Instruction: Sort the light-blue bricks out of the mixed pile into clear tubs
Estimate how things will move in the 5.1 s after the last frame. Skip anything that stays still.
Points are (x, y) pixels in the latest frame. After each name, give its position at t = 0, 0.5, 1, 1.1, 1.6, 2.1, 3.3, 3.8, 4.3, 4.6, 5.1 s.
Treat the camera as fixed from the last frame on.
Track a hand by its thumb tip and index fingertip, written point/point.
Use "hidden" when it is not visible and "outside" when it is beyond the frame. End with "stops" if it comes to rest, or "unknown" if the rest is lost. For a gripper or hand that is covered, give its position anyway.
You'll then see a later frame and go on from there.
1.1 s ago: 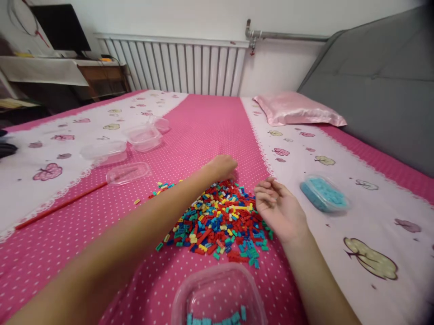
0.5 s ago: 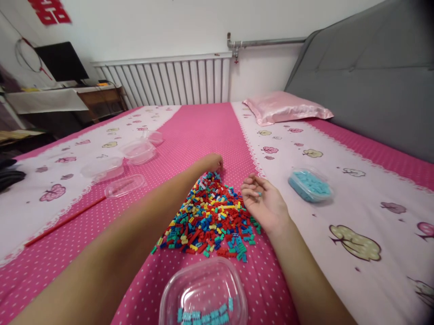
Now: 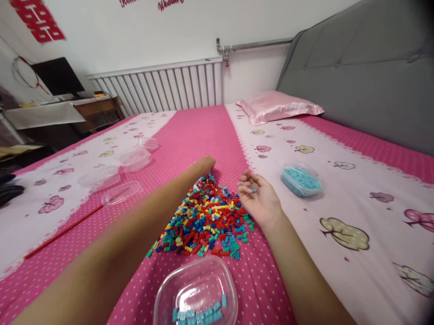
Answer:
clear tub with rows of light-blue bricks: (197, 297) (197, 297) (197, 297) (197, 297) (197, 297) (197, 297) (197, 297) (197, 297) (195, 311) (184, 294) (174, 295)
handful of light-blue bricks: (254, 190) (251, 188) (250, 188) (251, 188) (250, 189) (251, 188) hidden (234, 202) (231, 212) (230, 218) (188, 265)
left hand: (215, 173)/(214, 168) (213, 172)/(212, 168) (216, 176)/(215, 172) (216, 177)/(215, 173) (218, 182)/(217, 177) (223, 187)/(223, 181) (239, 199)/(248, 198) (217, 188)/(215, 185) (193, 278)/(192, 275) (197, 257)/(200, 247) (202, 181)/(204, 184)

